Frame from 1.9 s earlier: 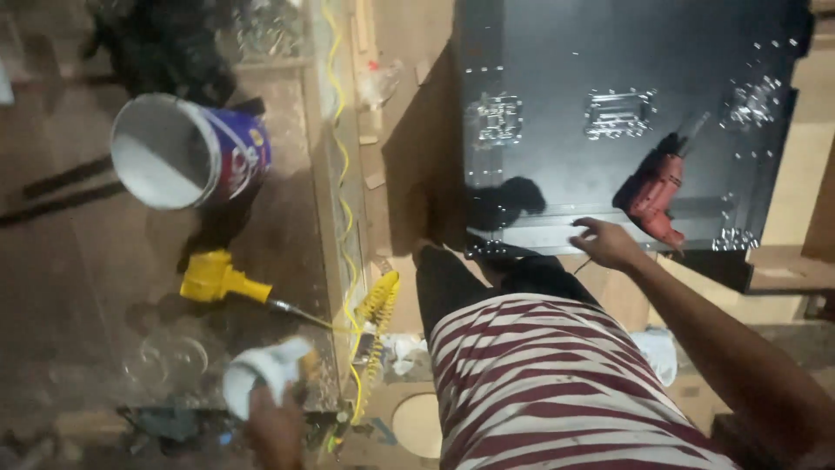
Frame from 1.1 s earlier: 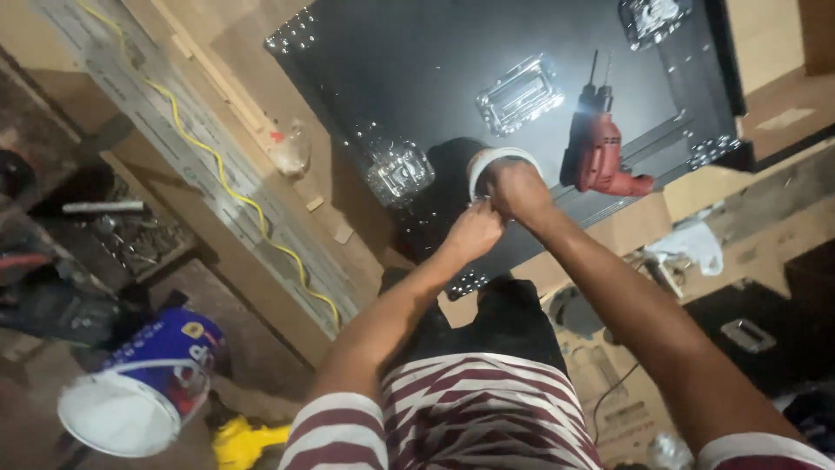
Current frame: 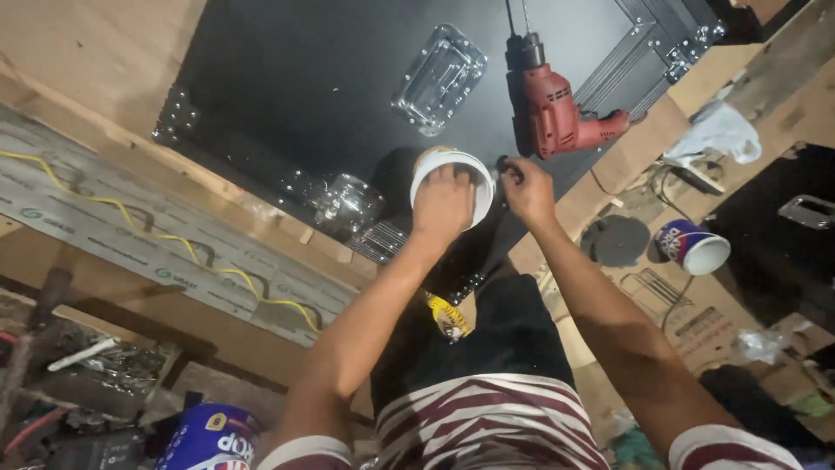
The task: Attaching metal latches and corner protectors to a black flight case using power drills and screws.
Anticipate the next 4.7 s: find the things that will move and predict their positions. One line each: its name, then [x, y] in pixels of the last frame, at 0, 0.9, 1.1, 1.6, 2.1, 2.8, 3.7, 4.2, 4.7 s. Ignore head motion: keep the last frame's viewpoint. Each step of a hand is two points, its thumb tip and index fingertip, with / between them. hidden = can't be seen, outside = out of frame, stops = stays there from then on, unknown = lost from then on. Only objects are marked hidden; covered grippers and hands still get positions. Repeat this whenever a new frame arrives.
small bunch of silver rivets: hidden [476, 197] [495, 160] [513, 76] [490, 29] outside outside hidden hidden
left hand: [472, 187]/[460, 183] [473, 194]/[489, 186] [492, 152]/[511, 144] [523, 51]/[536, 45] outside outside outside outside outside
right hand: [504, 175]/[506, 161] [479, 198]/[474, 186] [506, 155]/[505, 141] [536, 51]/[534, 34] outside outside outside outside outside

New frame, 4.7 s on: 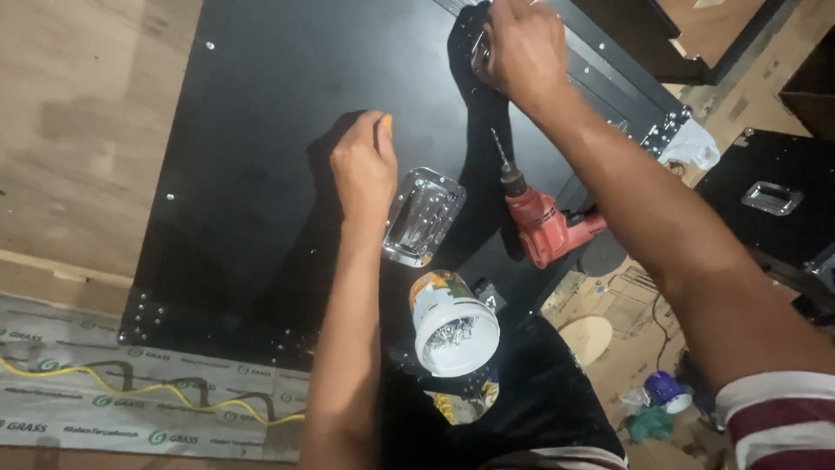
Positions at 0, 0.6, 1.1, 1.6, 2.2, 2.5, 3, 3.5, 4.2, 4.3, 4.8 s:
yellow coiled air hose: [449, 407] [449, 407] [449, 407] [449, 407] [449, 407] [449, 407] [449, 407] [449, 407] [449, 407] [449, 407] outside
left hand: [384, 120]/[383, 120] [474, 105]/[454, 83] [537, 84]/[537, 58] [528, 65]/[540, 57] [534, 62]/[545, 57] [539, 56]/[547, 54] [501, 82]/[485, 57] [333, 306]/[339, 314] outside outside outside
right hand: [493, 33]/[502, 24] [538, 97]/[563, 68] [535, 83]/[549, 65] [541, 75]/[539, 74] [543, 71]/[543, 69] [541, 73]/[545, 72] [539, 75]/[548, 71] [558, 144]/[559, 146] [542, 311]/[545, 306] [534, 349]/[535, 337] [566, 417]/[554, 401]

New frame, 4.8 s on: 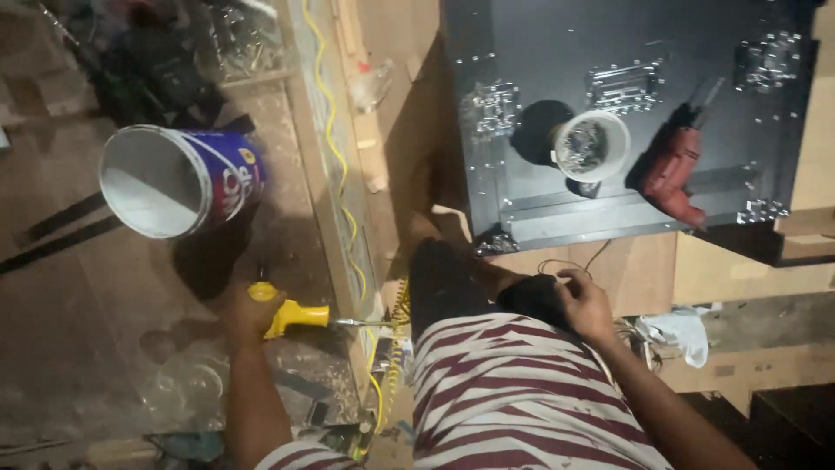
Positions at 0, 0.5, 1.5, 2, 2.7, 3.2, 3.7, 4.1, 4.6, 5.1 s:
yellow pneumatic rivet gun: [277, 311] [419, 235] outside [813, 136] [806, 146] [803, 142] [819, 120] [814, 130] [797, 136] [817, 157]
yellow coiled air hose: [397, 333] [431, 305] [511, 240] [536, 245] [530, 256] [531, 264] [538, 260] [526, 267] [520, 245] [507, 269]
left hand: [286, 298]/[254, 286] [408, 227]/[394, 175] [730, 86]/[745, 62] [755, 83]/[781, 57] [745, 89]/[792, 48] [743, 85]/[781, 62] [746, 88]/[783, 66] [757, 81]/[781, 62] [729, 36]/[739, 49] [740, 26]/[734, 53]
right hand: [558, 287]/[557, 274] [398, 315]/[423, 238] [809, 141]/[811, 142] [762, 148]/[771, 146] [755, 157]/[755, 157] [754, 151]/[751, 156] [762, 140]/[764, 138] [754, 146]/[756, 148] [758, 149]/[757, 148] [782, 169]/[787, 161]

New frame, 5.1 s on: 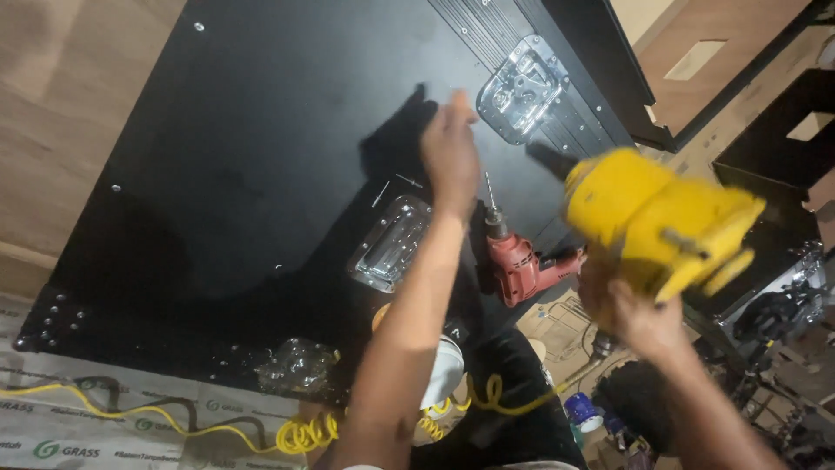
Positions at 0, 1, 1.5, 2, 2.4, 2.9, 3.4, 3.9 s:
yellow pneumatic rivet gun: [655, 225] [629, 113] [631, 106] [603, 90] [596, 90] [611, 253] [563, 327] [529, 438]
yellow coiled air hose: [450, 409] [463, 360] [462, 364] [460, 361] [464, 362] [444, 445] outside outside
left hand: [458, 95]/[478, 119] [499, 89]/[478, 101] [498, 90]/[478, 101] [499, 87]/[479, 93] [496, 86]/[482, 91] [436, 140]/[470, 154] [420, 192]/[453, 217] [394, 272]/[414, 295]
right hand: [627, 243]/[626, 249] [576, 179]/[589, 164] [576, 171]/[577, 152] [561, 159]/[564, 152] [554, 155]/[554, 146] [551, 311]/[552, 286] [515, 381]/[513, 347] outside/[512, 436]

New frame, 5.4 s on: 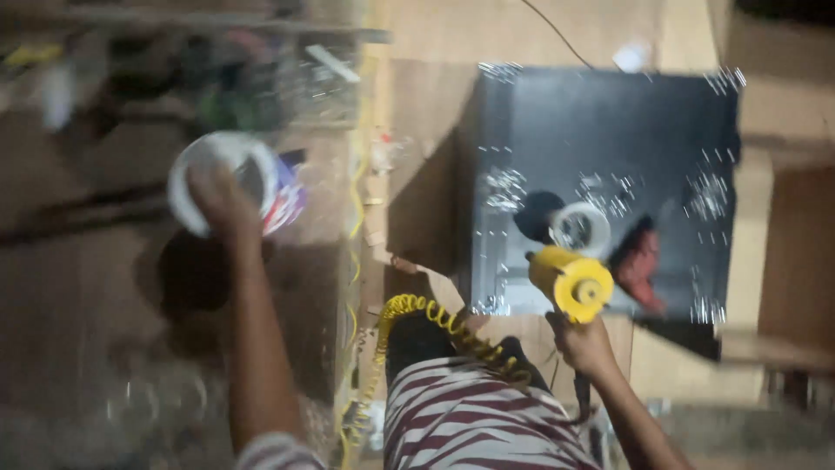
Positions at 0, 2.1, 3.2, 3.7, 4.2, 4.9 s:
yellow pneumatic rivet gun: [571, 283] [542, 400] [555, 342] [559, 336] [550, 339] [547, 268]
yellow coiled air hose: [444, 322] [406, 287] [426, 268] [434, 264] [432, 266] [462, 230]
left hand: [220, 166]/[190, 167] [608, 145]/[598, 142] [487, 171]/[491, 170] [488, 172]/[492, 172] [488, 171]/[482, 176] [486, 198]/[485, 195]
right hand: [555, 310]/[557, 317] [513, 396]/[497, 399] [525, 338]/[525, 338] [530, 333]/[529, 330] [523, 335]/[516, 339] [512, 262]/[511, 274]

